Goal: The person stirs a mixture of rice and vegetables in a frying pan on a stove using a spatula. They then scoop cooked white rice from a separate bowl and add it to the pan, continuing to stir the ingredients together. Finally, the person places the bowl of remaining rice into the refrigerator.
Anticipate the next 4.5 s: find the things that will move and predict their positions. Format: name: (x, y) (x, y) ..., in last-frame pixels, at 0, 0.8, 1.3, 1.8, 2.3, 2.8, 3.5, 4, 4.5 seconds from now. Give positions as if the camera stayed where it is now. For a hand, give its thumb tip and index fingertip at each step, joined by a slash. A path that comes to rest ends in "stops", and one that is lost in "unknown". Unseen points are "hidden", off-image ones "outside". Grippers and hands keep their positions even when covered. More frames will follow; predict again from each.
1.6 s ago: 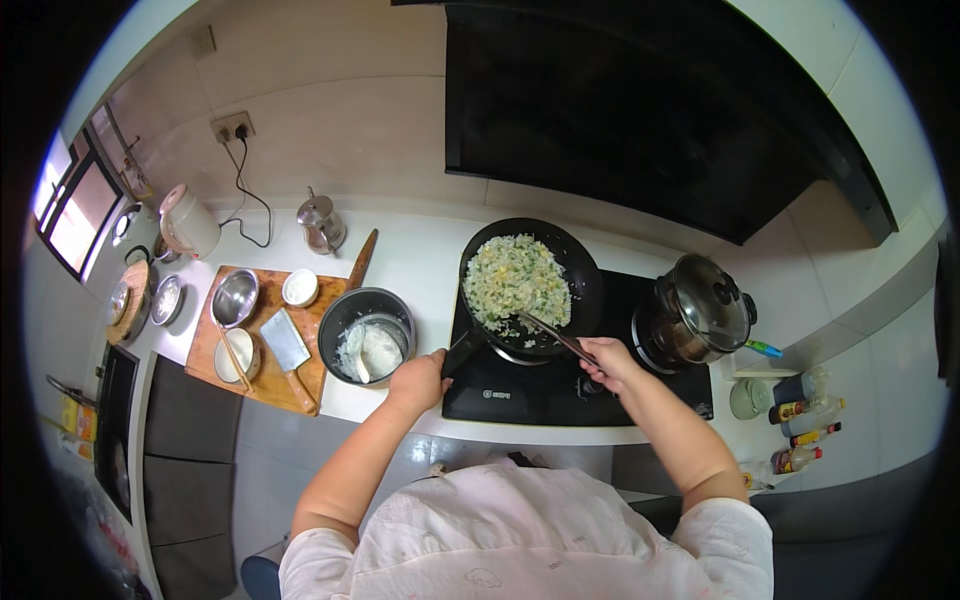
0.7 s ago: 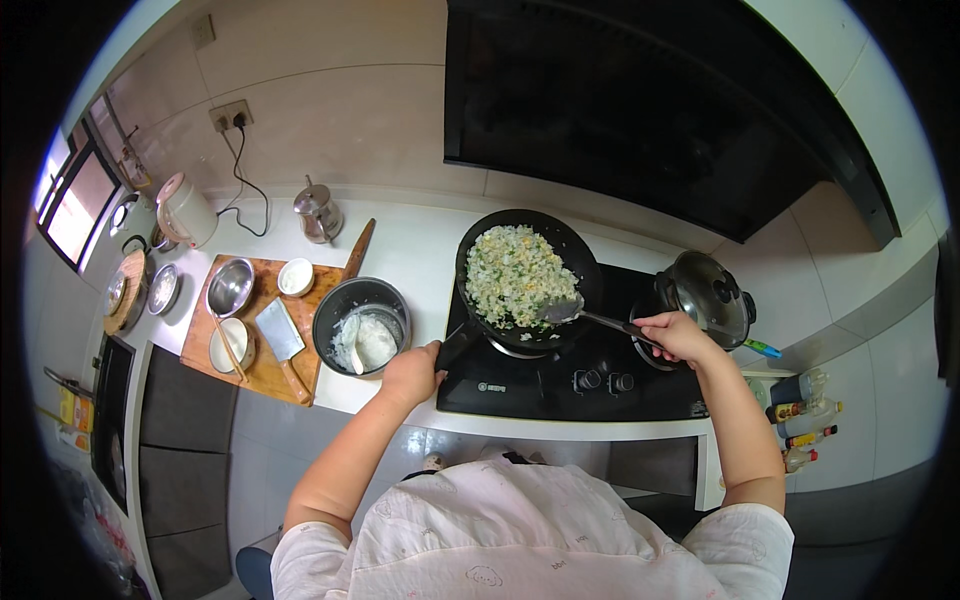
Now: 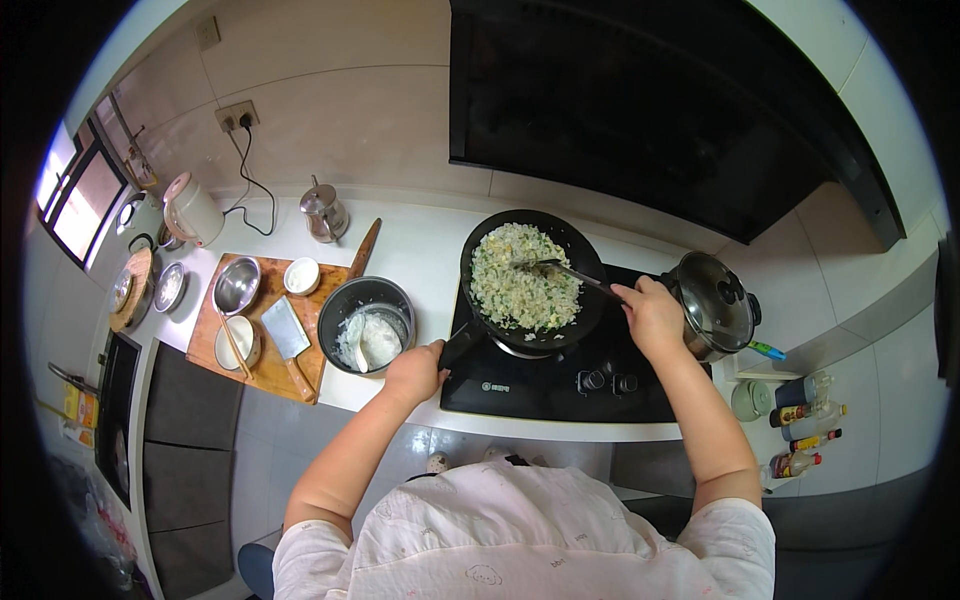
metal spatula with dark handle: (573, 274) (570, 245) (565, 310) (582, 309) (548, 276) (588, 331) (564, 282) (585, 324) (603, 299)
right hand: (625, 304)/(616, 289) (609, 271)/(594, 257) (635, 331)/(618, 321) (624, 336)/(615, 315) (587, 303)/(570, 285) (641, 343)/(621, 327) (620, 316)/(601, 296) (637, 349)/(620, 334) (656, 329)/(648, 307)

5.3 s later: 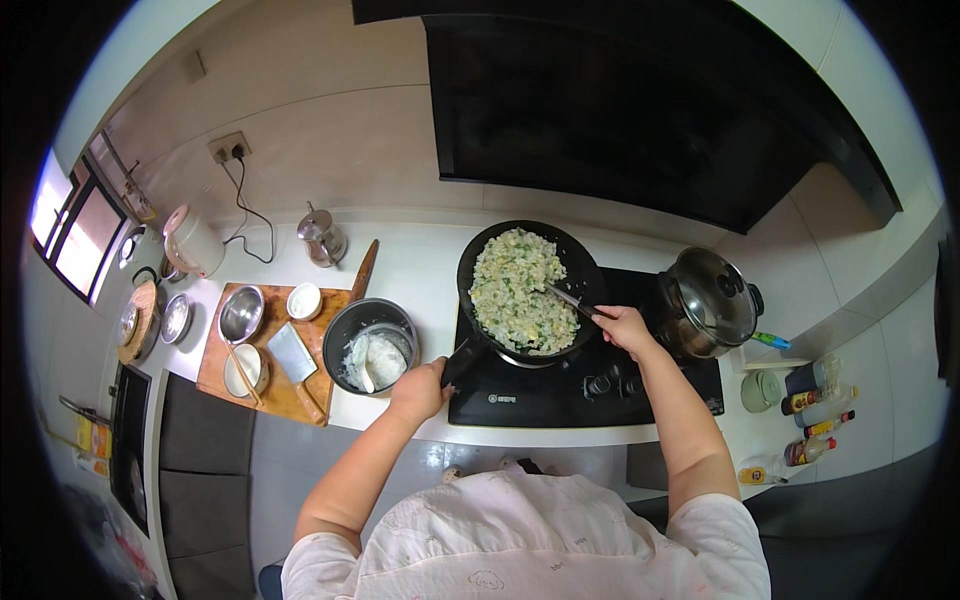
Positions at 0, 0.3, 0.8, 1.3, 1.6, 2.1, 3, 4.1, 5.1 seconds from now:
metal spatula with dark handle: (578, 304) (594, 283) (574, 346) (579, 302) (588, 259) (561, 321) (579, 331) (587, 337) (587, 337)
rice cooker pot with white rice: (370, 346) (370, 346) (370, 346) (370, 346) (370, 346) (370, 346) (370, 346) (365, 383) outside
right hand: (596, 318)/(594, 310) (641, 308)/(641, 290) (604, 346)/(608, 359) (618, 336)/(617, 315) (619, 287)/(619, 271) (634, 347)/(608, 337) (609, 374)/(610, 352) (589, 476)/(591, 473) outside

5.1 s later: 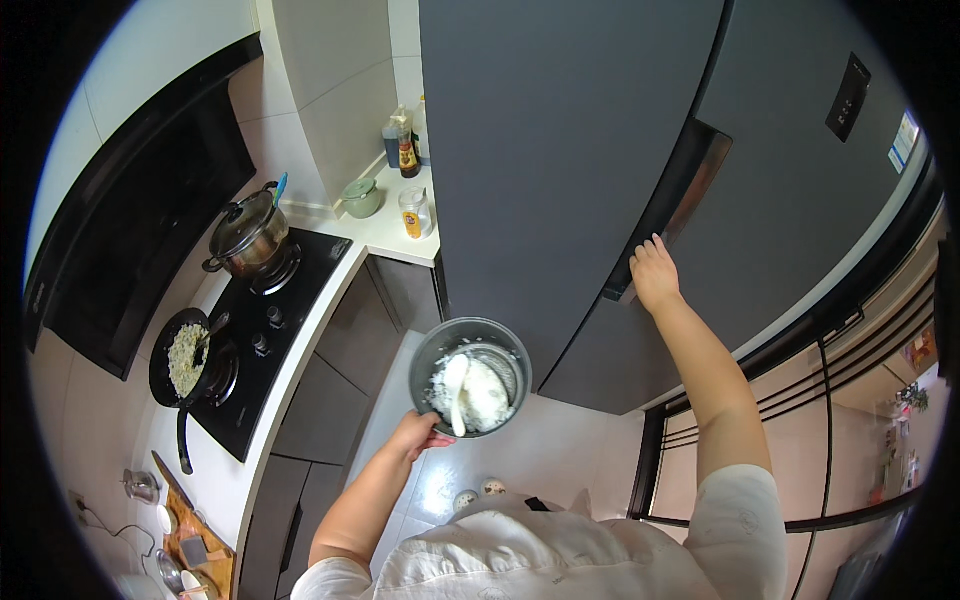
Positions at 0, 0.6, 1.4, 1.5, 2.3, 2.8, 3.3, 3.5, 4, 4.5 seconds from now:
rice cooker pot with white rice: (470, 376) (494, 408) (509, 414) (509, 415) (591, 366) (641, 327) (656, 316) (665, 304) (674, 240) (670, 210)
gray refrigerator door: (773, 225) (771, 249) (821, 411) (816, 417) (858, 401) stops
small clear plastic bag of orange-brown food: hidden hidden (650, 226) (650, 226) (650, 226) (650, 226) (653, 229) (655, 234) (567, 311) (569, 296)
left hand: (436, 417)/(444, 420) (452, 437)/(460, 435) (465, 419)/(474, 419) (466, 419)/(476, 420) (553, 345)/(552, 329) (639, 282)/(651, 259) (647, 226)/(657, 202) (639, 217)/(655, 207) (592, 274)/(607, 275) (574, 281)/(592, 270)
right hand: (639, 266)/(639, 263) (645, 293)/(648, 286) (756, 503)/(772, 504) (761, 509)/(778, 508) (589, 421)/(584, 417) (633, 386)/(631, 384) (645, 373)/(649, 369) (656, 361)/(656, 361) (669, 288)/(664, 285) (675, 260)/(677, 264)

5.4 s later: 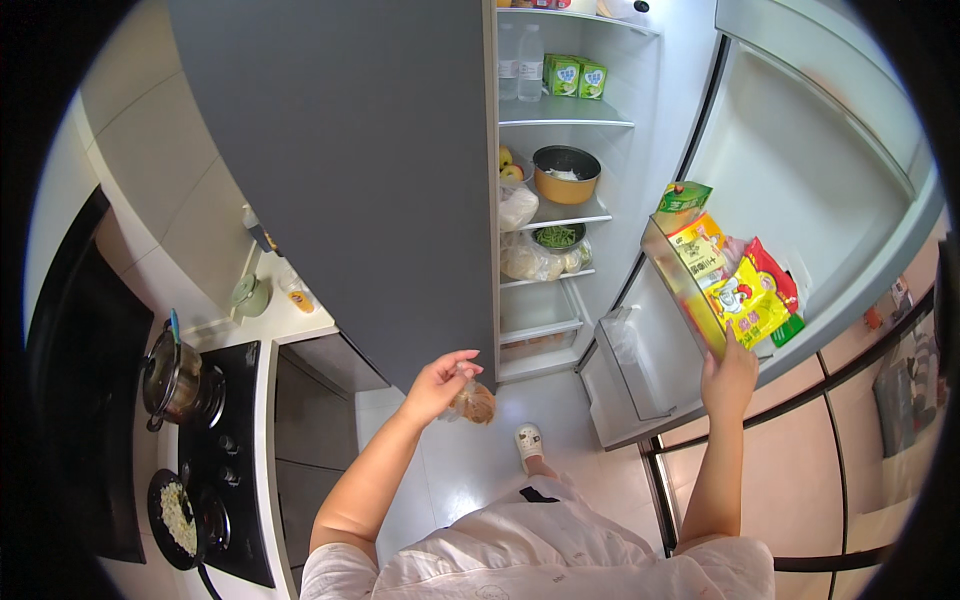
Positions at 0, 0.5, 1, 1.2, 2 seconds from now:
gray refrigerator door: (773, 255) (742, 250) (590, 218) (590, 218) hidden
small clear plastic bag of orange-brown food: (473, 400) (422, 459) (357, 513) (351, 532) outside
left hand: (470, 371)/(477, 354) (401, 436)/(404, 416) (329, 484)/(330, 468) (319, 510)/(316, 494) outside
right hand: (712, 360)/(733, 327) (604, 349)/(618, 300) (450, 357)/(437, 329) (390, 472)/(358, 450) outside

